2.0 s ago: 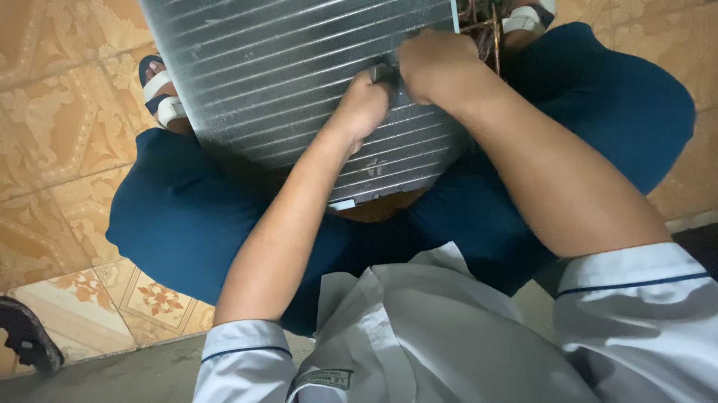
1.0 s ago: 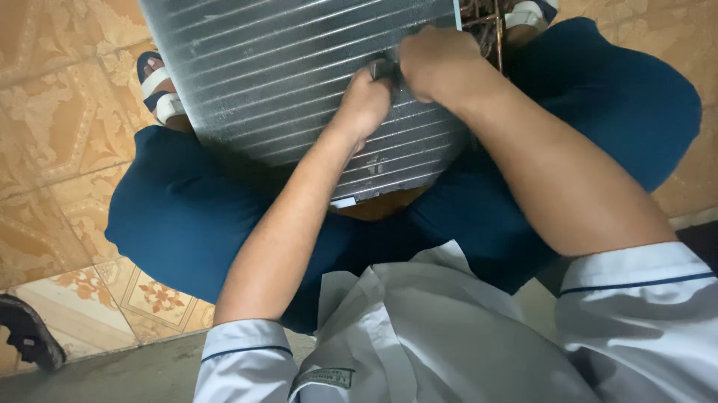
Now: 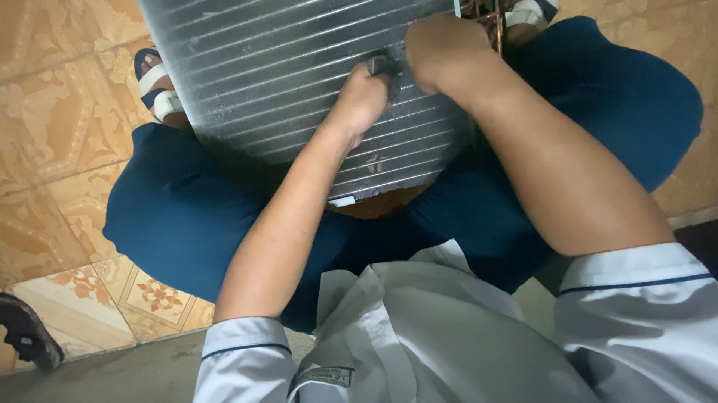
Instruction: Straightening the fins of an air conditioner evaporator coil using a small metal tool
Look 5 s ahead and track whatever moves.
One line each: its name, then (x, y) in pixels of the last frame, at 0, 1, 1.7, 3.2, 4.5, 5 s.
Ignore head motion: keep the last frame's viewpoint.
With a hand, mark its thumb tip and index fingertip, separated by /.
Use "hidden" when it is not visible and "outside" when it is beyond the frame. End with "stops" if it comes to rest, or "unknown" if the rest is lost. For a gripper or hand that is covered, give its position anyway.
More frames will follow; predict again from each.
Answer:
right hand: (445, 77)/(438, 65) (440, 83)/(428, 69) (437, 81)/(429, 73) (447, 63)/(438, 54) (440, 82)/(434, 68) (438, 84)/(429, 60)

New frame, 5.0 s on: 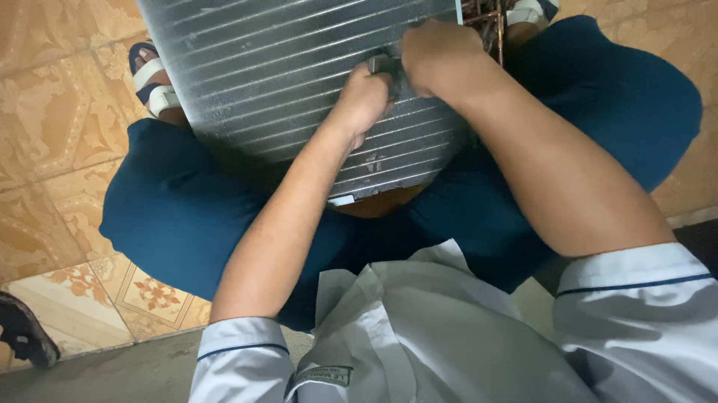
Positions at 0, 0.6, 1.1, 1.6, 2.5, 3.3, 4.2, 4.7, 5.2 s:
left hand: (383, 81)/(401, 77) (382, 79)/(400, 69) (383, 80)/(402, 76) (384, 79)/(403, 77) (385, 81)/(402, 76) (386, 77)/(393, 53) (379, 77)/(392, 71) (381, 82)/(397, 81) (381, 78)/(397, 81)
right hand: (436, 86)/(427, 62) (439, 79)/(429, 67) (433, 82)/(430, 70) (431, 85)/(424, 67) (436, 67)/(429, 55) (434, 73)/(426, 66) (431, 64)/(429, 64) (433, 85)/(428, 68) (435, 80)/(429, 68)

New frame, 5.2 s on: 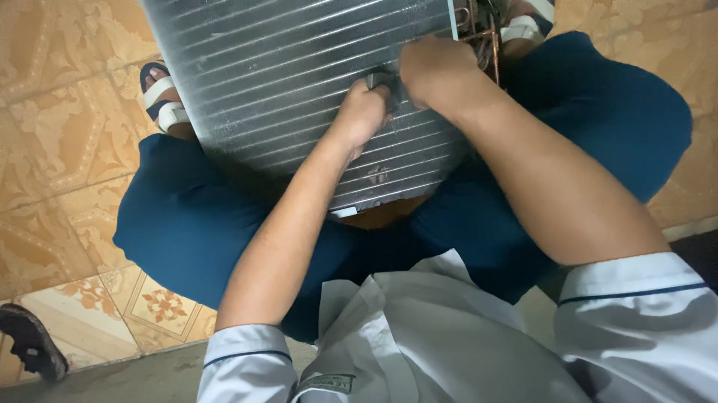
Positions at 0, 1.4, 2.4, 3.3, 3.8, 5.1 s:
left hand: (382, 92)/(398, 95) (385, 92)/(393, 67) (376, 83)/(385, 58) (379, 85)/(391, 61) (381, 84)/(389, 61) (380, 85)/(394, 65)
right hand: (435, 93)/(429, 81) (437, 82)/(426, 74) (435, 83)/(428, 74) (434, 80)/(427, 70) (437, 84)/(428, 71) (424, 66)/(423, 60)

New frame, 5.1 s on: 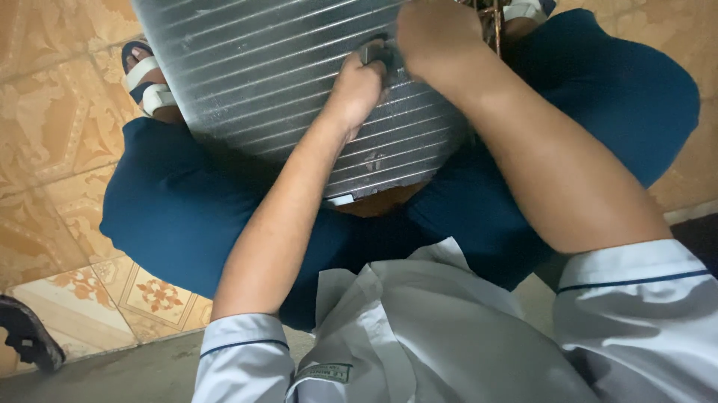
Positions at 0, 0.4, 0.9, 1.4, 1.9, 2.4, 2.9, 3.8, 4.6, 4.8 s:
left hand: (376, 69)/(390, 47) (377, 65)/(386, 40) (379, 70)/(393, 44) (379, 71)/(397, 46) (376, 72)/(386, 47) (378, 73)/(388, 48) (376, 73)/(384, 52) (378, 78)/(400, 62) stops
right hand: (422, 48)/(421, 42) (425, 50)/(425, 43) (423, 61)/(418, 44) (428, 66)/(419, 53) (433, 66)/(428, 49) (433, 65)/(427, 53) (438, 71)/(430, 59) (432, 72)/(427, 63) (432, 83)/(427, 70) (431, 81)/(431, 68)

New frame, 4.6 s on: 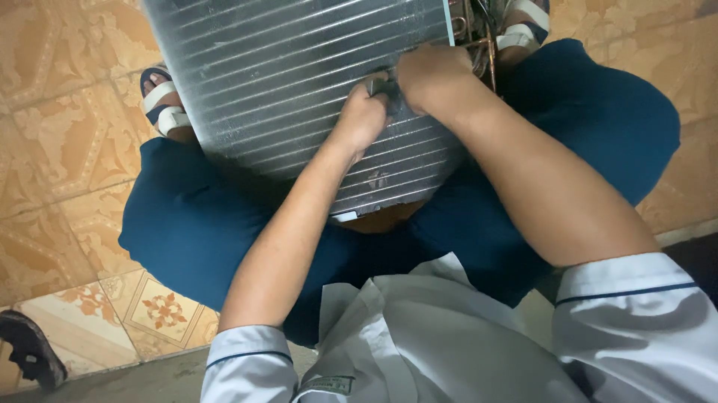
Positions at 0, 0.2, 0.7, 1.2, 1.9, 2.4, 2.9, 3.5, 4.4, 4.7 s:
small gray metal fin tool: (379, 86) (381, 87) (378, 89) (378, 91) (377, 91) (380, 96) (370, 101) (383, 109) (383, 100) (381, 102)
small gray metal fin tool: hidden hidden hidden hidden hidden hidden (412, 82) (423, 95) (421, 89) (427, 85)
left hand: (381, 99)/(398, 79) (383, 98)/(401, 80) (381, 101)/(400, 84) (388, 102)/(394, 80) (387, 98)/(386, 75) (389, 114)/(392, 106) (387, 104)/(383, 115) (404, 98)/(396, 119) (400, 103)/(393, 119) (397, 105)/(392, 125)
right hand: (431, 103)/(426, 92) (430, 102)/(430, 90) (423, 101)/(422, 92) (425, 103)/(419, 96) (426, 98)/(421, 91) (414, 74)/(417, 56) (413, 101)/(435, 111) (406, 108)/(422, 98) (417, 105)/(428, 108) (414, 104)/(424, 106)

